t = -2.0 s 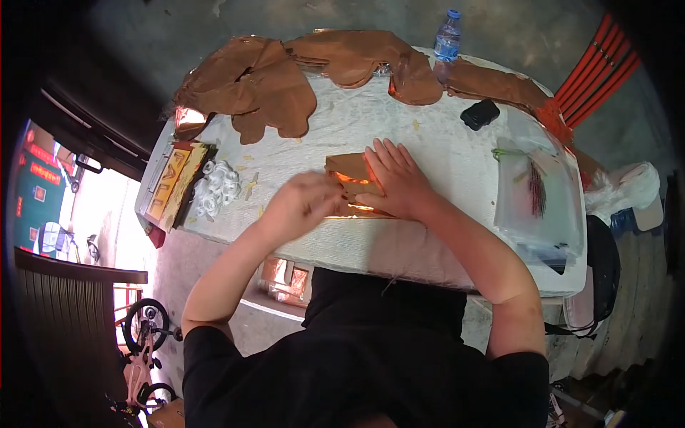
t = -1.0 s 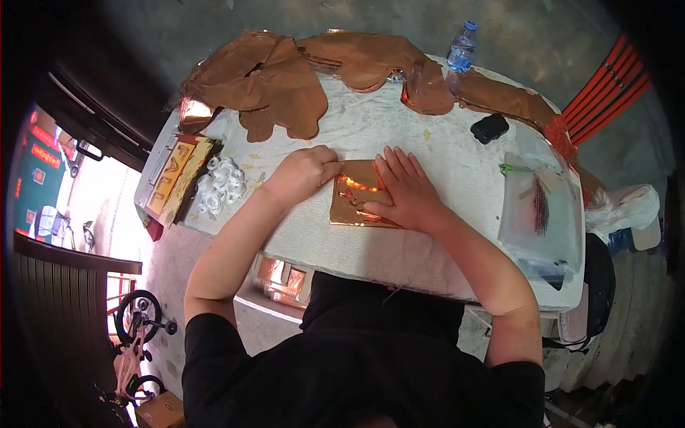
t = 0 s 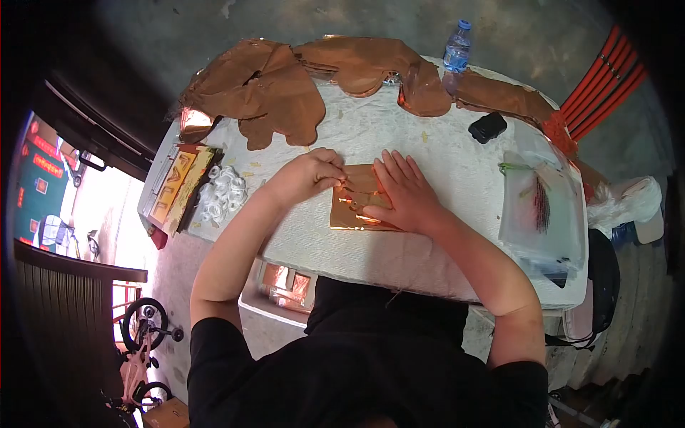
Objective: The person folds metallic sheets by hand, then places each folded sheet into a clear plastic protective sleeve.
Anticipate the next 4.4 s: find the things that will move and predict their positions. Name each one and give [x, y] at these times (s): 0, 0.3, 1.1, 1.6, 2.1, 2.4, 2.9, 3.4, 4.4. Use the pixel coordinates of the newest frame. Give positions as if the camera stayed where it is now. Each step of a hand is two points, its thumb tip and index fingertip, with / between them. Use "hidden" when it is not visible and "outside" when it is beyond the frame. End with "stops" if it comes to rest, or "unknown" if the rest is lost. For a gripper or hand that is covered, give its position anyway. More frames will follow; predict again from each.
left hand: [336, 184]/[345, 176] [338, 182]/[344, 176] [334, 187]/[342, 180] [338, 176]/[340, 170] [340, 179]/[342, 173] [341, 180]/[340, 175] [332, 188]/[343, 179] [327, 192]/[339, 182] [370, 221]/[376, 170]

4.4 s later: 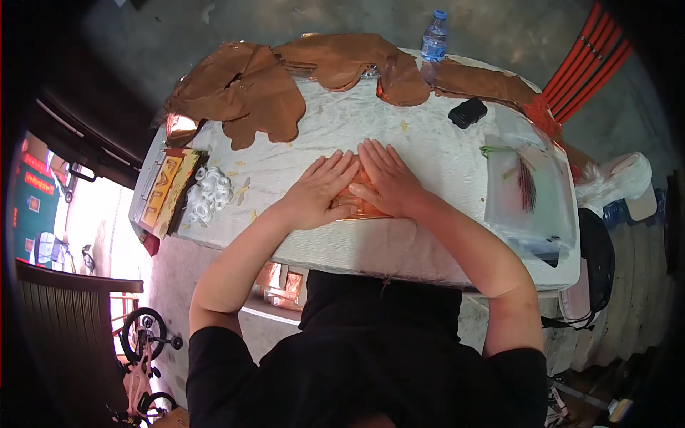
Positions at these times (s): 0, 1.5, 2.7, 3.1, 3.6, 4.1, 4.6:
folded copper foil sheet: [358, 190] [359, 180] [356, 171] stops
left hand: [354, 210]/[356, 160] [353, 194]/[350, 137] [334, 138]/[334, 133] [336, 139]/[336, 133] [337, 143]/[337, 136] stops
right hand: [351, 189]/[355, 150] [391, 152]/[391, 149] [392, 149]/[388, 151] [389, 152]/[389, 155] [387, 155]/[390, 157] [389, 152]/[387, 154] [389, 155]/[392, 161]

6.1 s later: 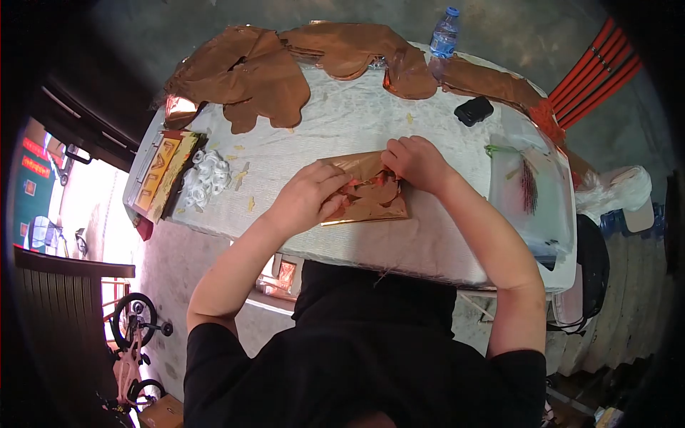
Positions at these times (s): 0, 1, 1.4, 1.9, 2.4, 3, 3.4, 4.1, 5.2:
folded copper foil sheet: [364, 188] [351, 191] [351, 191] [351, 190] [356, 190] [350, 194] stops
left hand: [340, 198]/[348, 181] [318, 194]/[330, 183] [308, 165]/[315, 157] [349, 217]/[349, 204] [347, 205]/[347, 200] [336, 207]/[342, 178] [330, 228]/[341, 181] [319, 219]/[336, 186] [309, 201]/[330, 180]
right hand: [393, 163]/[394, 162] [354, 192]/[353, 154] unknown

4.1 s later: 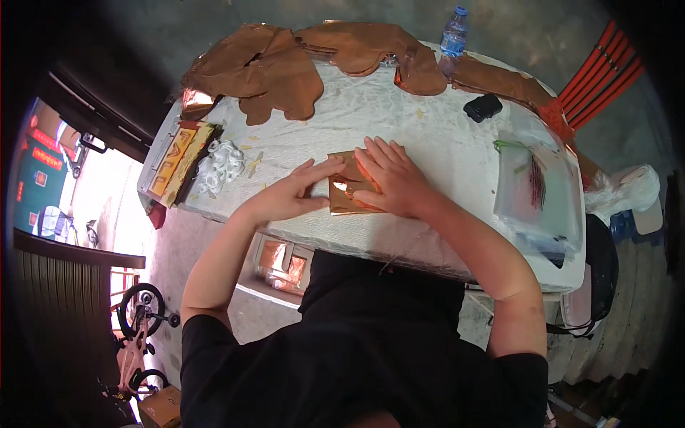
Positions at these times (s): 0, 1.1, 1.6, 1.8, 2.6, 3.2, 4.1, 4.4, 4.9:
folded copper foil sheet: [359, 183] [355, 183] [351, 225] [351, 224] [355, 142] [403, 128] [405, 129] [407, 130] [437, 107]
printed cardboard backing card: hidden hidden hidden hidden hidden hidden [169, 159] [164, 149] [329, 156]
left hand: [329, 205]/[346, 174] [320, 188]/[341, 168] [322, 244]/[334, 214] [322, 234]/[336, 212] [329, 167]/[330, 172] [380, 146]/[381, 156] [191, 160]/[187, 164] [151, 143]/[150, 145] [278, 132]/[273, 140]

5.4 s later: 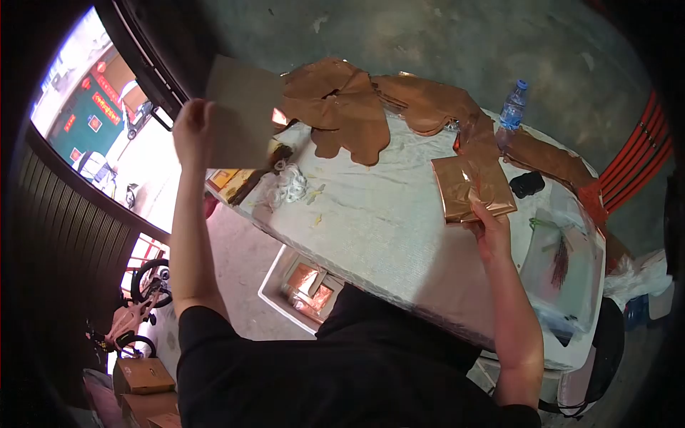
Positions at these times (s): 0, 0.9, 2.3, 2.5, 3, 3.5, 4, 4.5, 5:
folded copper foil sheet: [473, 187] [463, 192] [458, 194] [459, 193] [487, 179] [472, 184] [473, 186] [470, 185] [451, 206]
printed cardboard backing card: [244, 113] [240, 160] [240, 157] [228, 134] [386, 200] [411, 221] stops
left hand: [210, 104]/[207, 103] [255, 163]/[250, 160] [236, 174]/[238, 172] [208, 152]/[207, 146] [359, 199]/[348, 209] [275, 159]/[280, 157] [274, 136]/[277, 129] [410, 219]/[413, 211] [390, 256]/[398, 232]
right hand: [476, 202]/[477, 193] [468, 208]/[467, 200] [463, 210]/[466, 198] [463, 210]/[465, 198] [490, 197]/[494, 183] [476, 201]/[477, 192] [476, 202]/[478, 190] [475, 206]/[481, 184] [469, 221]/[464, 205]

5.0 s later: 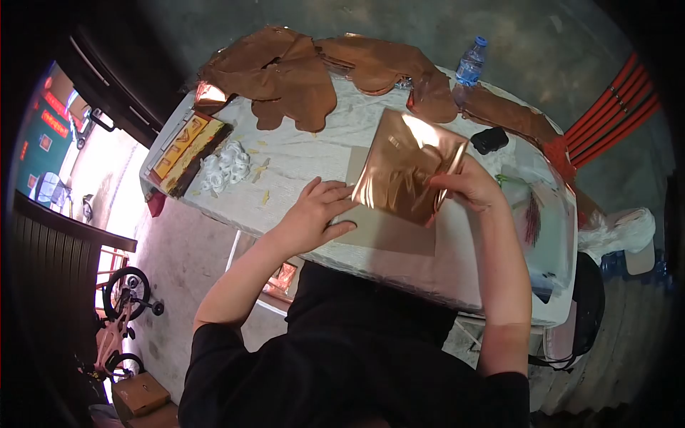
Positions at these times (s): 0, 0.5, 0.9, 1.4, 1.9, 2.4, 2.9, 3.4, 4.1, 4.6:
folded copper foil sheet: [410, 167] [398, 199] [400, 202] [400, 203] [398, 203] [396, 203] [401, 203] [438, 207] [437, 215] [439, 201]
printed cardboard backing card: [387, 217] [385, 203] [390, 203] [390, 203] [390, 202] [391, 202] [394, 202] [439, 209] [446, 206] [446, 206]
left hand: [348, 227]/[354, 200] [344, 208]/[350, 187] [384, 224]/[395, 194] [386, 226]/[396, 193] [345, 233]/[369, 185] [351, 227]/[371, 189] [373, 231]/[388, 190] [419, 235]/[432, 195] [441, 228]/[454, 204] [522, 262]/[516, 251]
right hand: [432, 182]/[424, 165] [416, 203]/[417, 197] [413, 210]/[407, 198] [402, 218]/[410, 176] unknown

